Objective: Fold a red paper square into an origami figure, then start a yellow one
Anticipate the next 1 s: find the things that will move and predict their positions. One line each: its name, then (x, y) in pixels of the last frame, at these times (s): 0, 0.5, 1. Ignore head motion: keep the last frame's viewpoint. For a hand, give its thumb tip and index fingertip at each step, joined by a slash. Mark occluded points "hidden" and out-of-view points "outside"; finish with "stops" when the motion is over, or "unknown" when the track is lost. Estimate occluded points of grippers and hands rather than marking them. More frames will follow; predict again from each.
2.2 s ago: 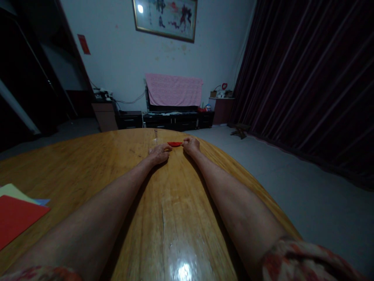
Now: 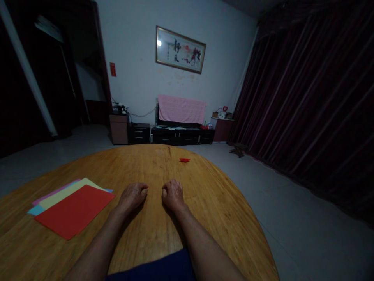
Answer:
left hand: (146, 188)/(148, 190) (146, 192)/(149, 191) (118, 193)/(115, 186)

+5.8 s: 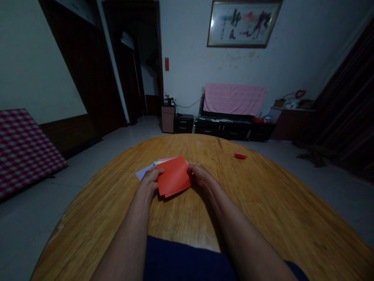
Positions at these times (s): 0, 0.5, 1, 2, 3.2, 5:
colored paper stack with red top sheet: (173, 176) (182, 183) (181, 180) (176, 178) (180, 182) (149, 176)
left hand: (165, 171)/(165, 164) (178, 175)/(180, 162) (175, 169)/(176, 162) (171, 168)/(173, 163) (174, 167)/(175, 161) (135, 169)/(133, 167)
right hand: (187, 171)/(185, 168) (194, 165)/(193, 164) (193, 159)/(187, 163) unknown

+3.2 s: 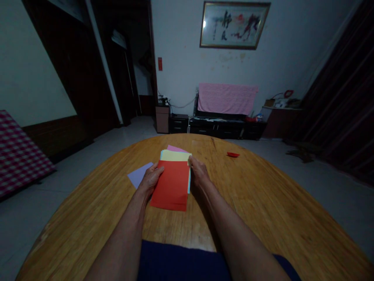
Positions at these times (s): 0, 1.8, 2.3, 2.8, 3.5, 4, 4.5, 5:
colored paper stack with red top sheet: (172, 183) (141, 178) (127, 177) stops
bunch of yellow and blue paper sheets: hidden (182, 173) (173, 175) (172, 175) (160, 171) (149, 174) (141, 174) (141, 174)
yellow paper square: hidden (183, 169) (174, 172) (173, 172) (175, 172) (176, 172) (181, 168) (179, 163)
left hand: (167, 168)/(167, 162) (127, 171)/(125, 170) (168, 165)/(171, 169) (167, 167)/(168, 169) (155, 165)/(156, 168) (140, 168)/(131, 157) (170, 178)/(177, 163) (169, 175)/(176, 168)
right hand: (189, 158)/(187, 160) (197, 159)/(196, 162) (187, 157)/(185, 160) (183, 164)/(182, 166) unknown

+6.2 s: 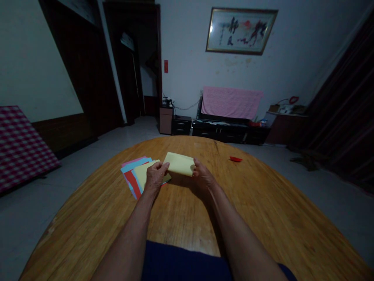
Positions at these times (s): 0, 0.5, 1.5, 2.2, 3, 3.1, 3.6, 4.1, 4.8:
yellow paper square: (179, 165) (183, 166) (183, 171) (184, 171) (196, 181) (198, 181) (200, 182) stops
left hand: (169, 163)/(168, 167) (174, 164)/(170, 160) (174, 165)/(169, 173) (174, 167)/(170, 174) (185, 175)/(185, 180) (187, 175)/(186, 180) (190, 176)/(187, 179) (190, 176)/(187, 168) (198, 181)/(194, 179)
right hand: (193, 158)/(184, 159) (189, 167)/(188, 165) (193, 166)/(193, 170) (195, 166)/(195, 170) (206, 175)/(204, 180) (208, 176)/(206, 181) (209, 177)/(209, 180) (210, 177)/(209, 175) (204, 181)/(204, 178)

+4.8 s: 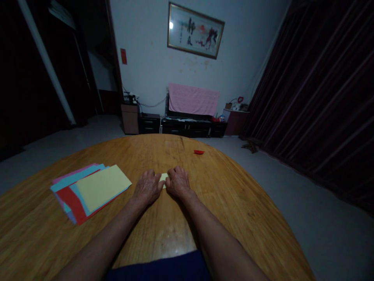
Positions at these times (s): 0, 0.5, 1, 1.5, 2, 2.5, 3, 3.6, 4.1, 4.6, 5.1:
small red origami figure: (199, 152) (199, 152) (199, 152) (199, 152) (199, 152) hidden hidden hidden (162, 161) (166, 162) (166, 160)
left hand: (162, 180)/(159, 179) (160, 184)/(159, 179) (154, 180)/(158, 183) (170, 177)/(173, 176) (172, 174)/(172, 175) (172, 175)/(173, 176) (170, 172)/(172, 169) (161, 155)/(161, 158) (158, 154)/(160, 158) (167, 157)/(166, 159) (167, 162)/(164, 155)
right hand: (169, 178)/(169, 175) (175, 180)/(172, 174) (176, 180)/(172, 174) (176, 180)/(172, 173) (177, 178)/(174, 174) (193, 155)/(192, 155) unknown

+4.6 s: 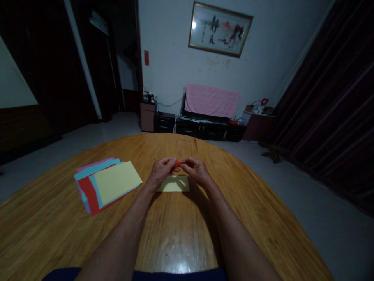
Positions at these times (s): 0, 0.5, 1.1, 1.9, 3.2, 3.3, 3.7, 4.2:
small red origami figure: (178, 165) (178, 163) (176, 166) (175, 170) stops
left hand: (179, 160)/(178, 161) (179, 165)/(177, 157) (178, 169)/(177, 157) (175, 168)/(174, 156) (174, 172)/(172, 175) (175, 172)/(172, 176) (177, 172)/(172, 176) (176, 169)/(174, 173)
right hand: (180, 165)/(180, 166) (177, 166)/(180, 160) (176, 168)/(179, 164) (176, 170)/(178, 167) (174, 173)/(175, 167) (175, 174)/(176, 167) (175, 174)/(176, 167) (173, 172)/(176, 168)

